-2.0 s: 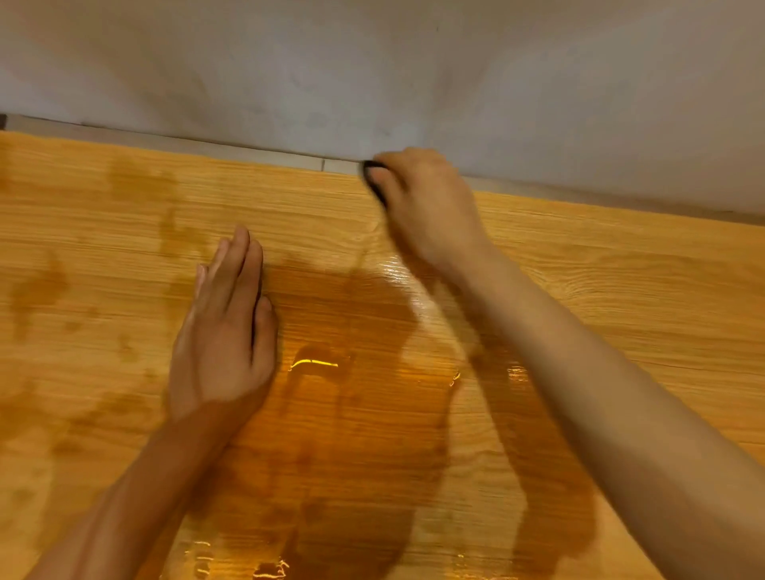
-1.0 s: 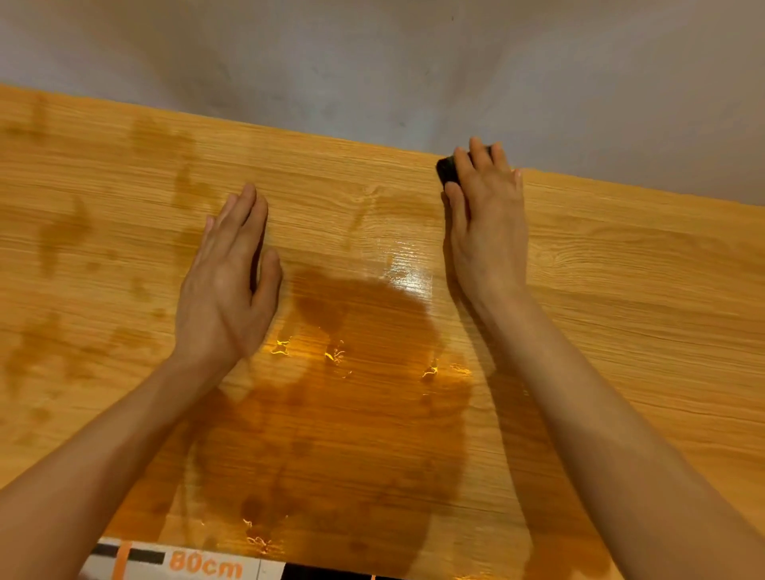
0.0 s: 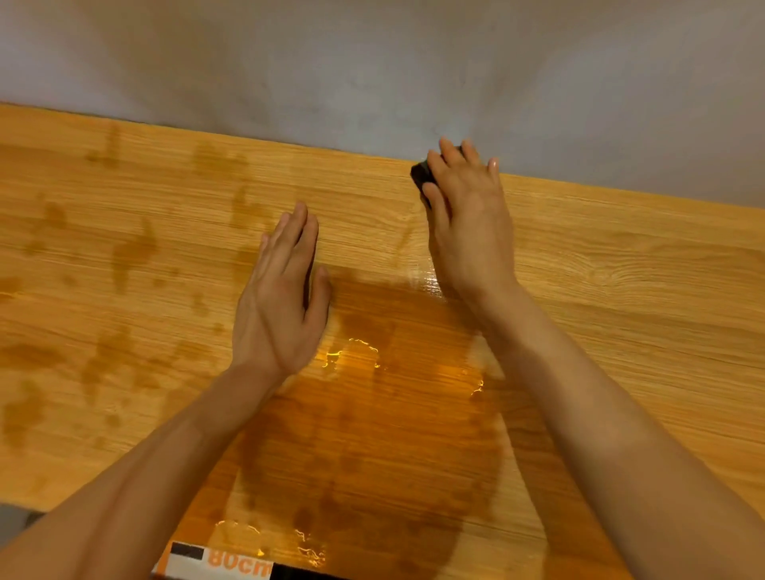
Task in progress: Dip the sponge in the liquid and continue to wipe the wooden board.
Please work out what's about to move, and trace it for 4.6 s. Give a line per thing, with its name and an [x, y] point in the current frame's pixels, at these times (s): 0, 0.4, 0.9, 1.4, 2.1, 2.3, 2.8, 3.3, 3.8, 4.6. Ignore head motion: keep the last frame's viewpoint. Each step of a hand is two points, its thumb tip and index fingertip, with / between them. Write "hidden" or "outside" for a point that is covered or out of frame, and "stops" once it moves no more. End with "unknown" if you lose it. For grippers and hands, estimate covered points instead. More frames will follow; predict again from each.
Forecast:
small black sponge: [429, 173] [397, 252] [377, 285] [354, 282] [381, 348] [568, 404] [509, 430] [354, 420] [428, 571] [379, 465]
left hand: [318, 262]/[305, 214] [318, 264]/[307, 212] [315, 261]/[303, 212] [311, 262]/[303, 214] [299, 421]/[308, 361] [299, 422]/[305, 359] [301, 417]/[306, 359] [296, 413]/[303, 362] [265, 456]/[268, 400] [265, 451]/[267, 396]
right hand: [435, 180]/[436, 150] [397, 271]/[399, 237] [378, 304]/[387, 265] [355, 297]/[371, 258] [386, 369]/[399, 328] [570, 418]/[600, 384] [508, 456]/[529, 414] [361, 448]/[360, 406] outside/[428, 544] [385, 476]/[378, 432]

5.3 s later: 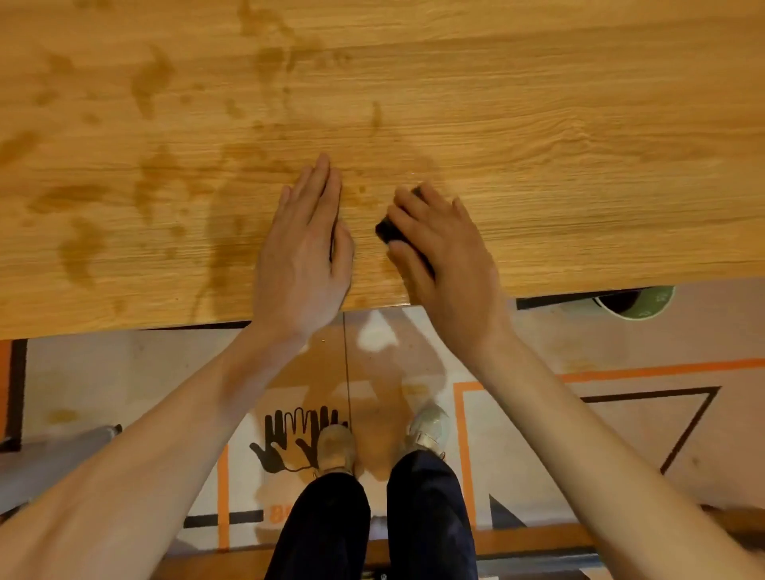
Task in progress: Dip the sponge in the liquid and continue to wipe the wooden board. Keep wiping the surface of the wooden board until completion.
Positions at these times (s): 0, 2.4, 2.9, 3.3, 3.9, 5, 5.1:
small black sponge: [396, 227] [515, 289] [429, 291] [265, 293] [243, 289] [307, 280] [313, 224]
left hand: [339, 212]/[327, 165] [360, 231]/[359, 180] [328, 230]/[331, 172] [146, 244]/[140, 188] [131, 240]/[123, 189] stops
right hand: [398, 238]/[393, 208] [494, 301]/[553, 293] [421, 302]/[435, 267] [261, 314]/[271, 278] [236, 300]/[246, 271] [302, 295]/[301, 252] [308, 234]/[312, 195]

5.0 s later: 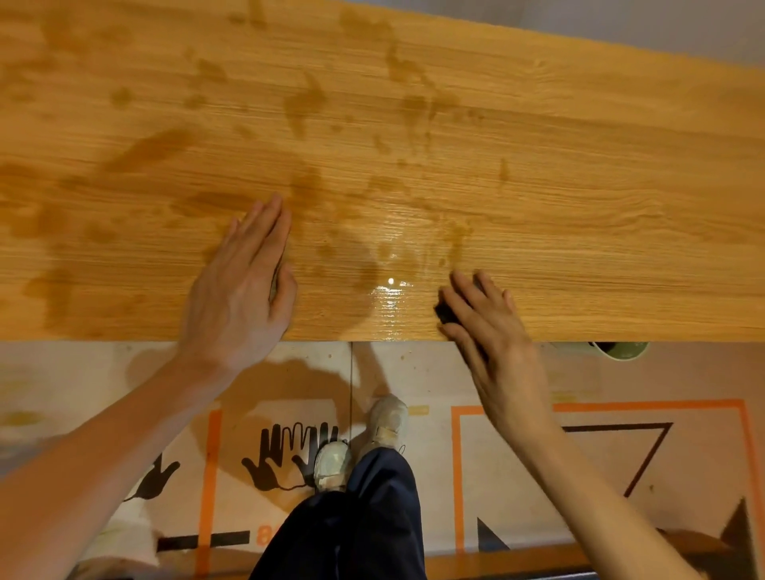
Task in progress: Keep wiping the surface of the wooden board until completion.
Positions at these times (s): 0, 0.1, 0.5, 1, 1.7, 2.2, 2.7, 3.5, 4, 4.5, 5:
small black sponge: [452, 311] [453, 260] [414, 311] [381, 290] [335, 194] [342, 204] [377, 179] [472, 154] [383, 123] [419, 181] [439, 173]
left hand: [287, 256]/[278, 205] [287, 256]/[278, 205] [286, 258]/[278, 206] [286, 259]/[278, 204] [288, 264]/[284, 209] [285, 262]/[284, 210] [290, 260]/[284, 212] [295, 124]/[293, 81] [294, 123]/[296, 81] [296, 122]/[298, 80] [299, 127]/[299, 85]
right hand: [448, 325]/[446, 285] [452, 270]/[453, 235] [413, 323]/[408, 281] [376, 308]/[372, 272] [331, 207]/[328, 178] [347, 214]/[343, 184] [379, 186]/[379, 161] [474, 166]/[475, 139] [386, 132]/[386, 109] [418, 196]/[414, 168] [438, 192]/[434, 158]

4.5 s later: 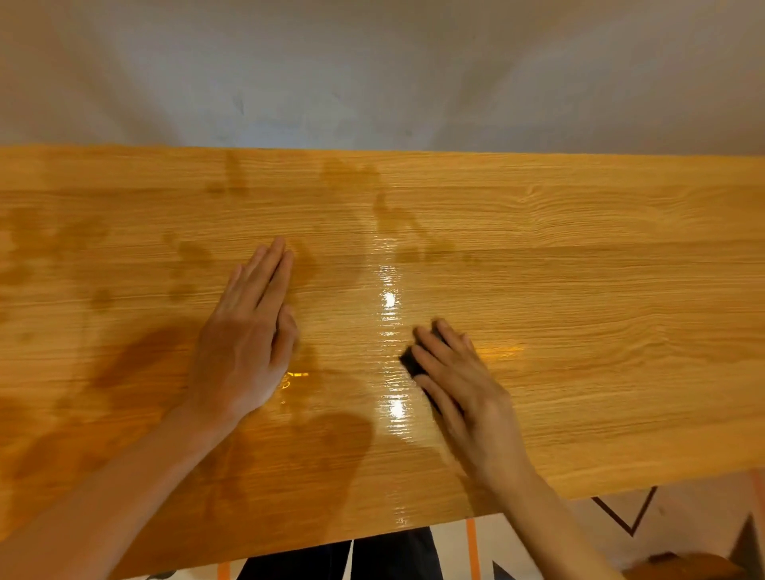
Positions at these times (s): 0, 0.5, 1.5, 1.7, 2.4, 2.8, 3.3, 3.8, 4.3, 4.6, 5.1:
small black sponge: [418, 358] [438, 335] [414, 300] [439, 191] [356, 289] [346, 175] [483, 176] [465, 153] [427, 153] [415, 150] [386, 152]
left hand: [286, 301]/[284, 250] [289, 305]/[285, 254] [285, 302]/[280, 253] [283, 302]/[277, 254] [290, 303]/[287, 250] [269, 215]/[256, 169] [270, 210]/[259, 163] [274, 210]/[258, 165] [268, 212]/[258, 165] [268, 207]/[256, 164] [250, 204]/[238, 163]
right hand: [419, 376]/[412, 341] [439, 356]/[432, 321] [422, 322]/[409, 292] [445, 197]/[438, 175] [361, 305]/[347, 275] [349, 188]/[346, 162] [486, 181]/[485, 159] [470, 165]/[467, 144] [434, 125]/[437, 149] [426, 121]/[430, 144] [388, 129]/[381, 141]

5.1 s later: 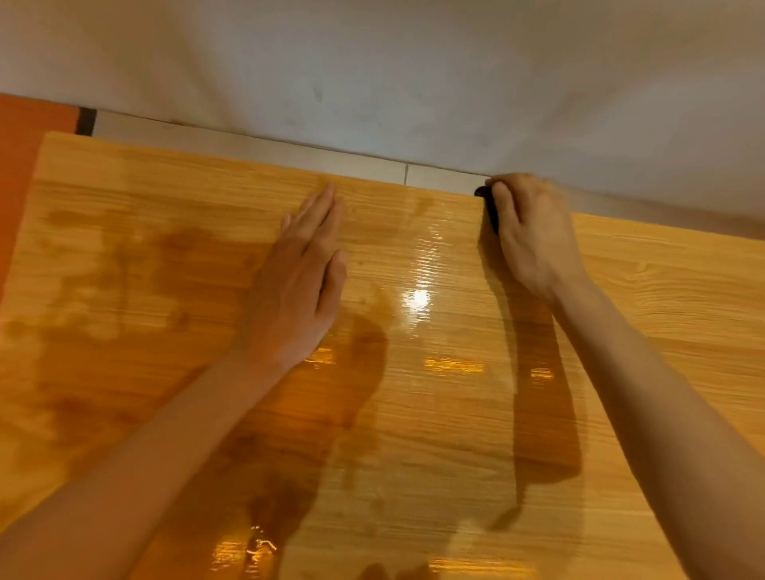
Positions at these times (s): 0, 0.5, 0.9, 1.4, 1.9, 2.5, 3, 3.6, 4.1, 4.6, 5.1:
small black sponge: [490, 201] [327, 172] [352, 185] [239, 147] [411, 193] [320, 269] [285, 289] [237, 230] [432, 261] [441, 302] [384, 326]
left hand: [342, 246]/[336, 196] [187, 226]/[173, 172] [191, 230]/[176, 174] [190, 232]/[180, 176] [190, 231]/[182, 177] [188, 230]/[179, 175] [185, 229]/[174, 178] [181, 229]/[172, 179] [184, 229]/[173, 179] [170, 265]/[157, 207] [161, 353]/[147, 294]
right hand: [501, 180]/[485, 186] [329, 146]/[339, 170] [347, 157]/[359, 187] [224, 133]/[246, 154] [403, 204]/[417, 178] [308, 294]/[317, 250] [272, 316]/[279, 270] [225, 248]/[231, 208] [429, 280]/[446, 243] [434, 323]/[448, 284] [389, 351]/[391, 307]

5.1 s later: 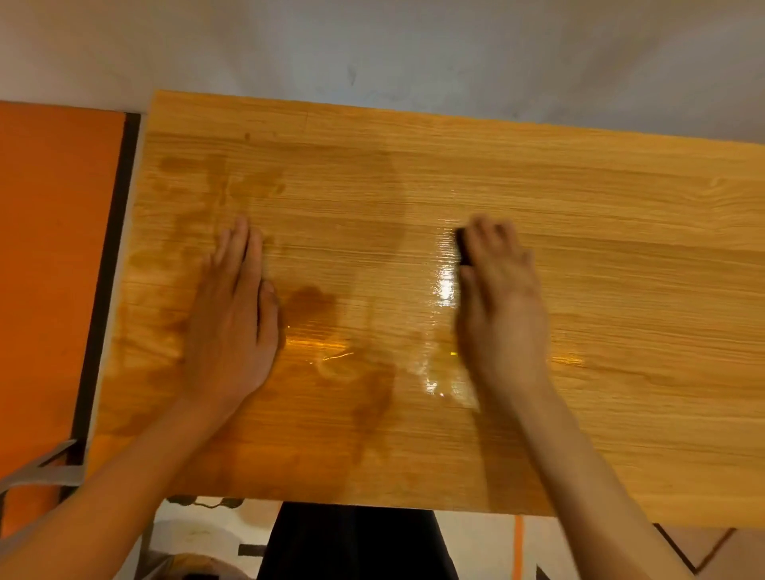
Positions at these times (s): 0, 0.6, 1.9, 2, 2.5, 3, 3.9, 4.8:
small black sponge: [467, 246] [485, 271] [535, 315] [548, 296] [458, 331] [393, 359] [303, 434] [476, 390]
left hand: [266, 279]/[250, 227] [261, 278]/[249, 226] [241, 350]/[229, 297] [241, 347]/[229, 295] [239, 349]/[226, 291] [242, 347]/[228, 291] [244, 347]/[225, 288] [197, 409]/[189, 350]
right hand: [474, 269]/[473, 228] [494, 293]/[488, 252] [535, 331]/[543, 288] [548, 310]/[560, 275] [462, 347]/[464, 306] [394, 377]/[398, 336] [292, 461]/[294, 416] [473, 413]/[492, 371]

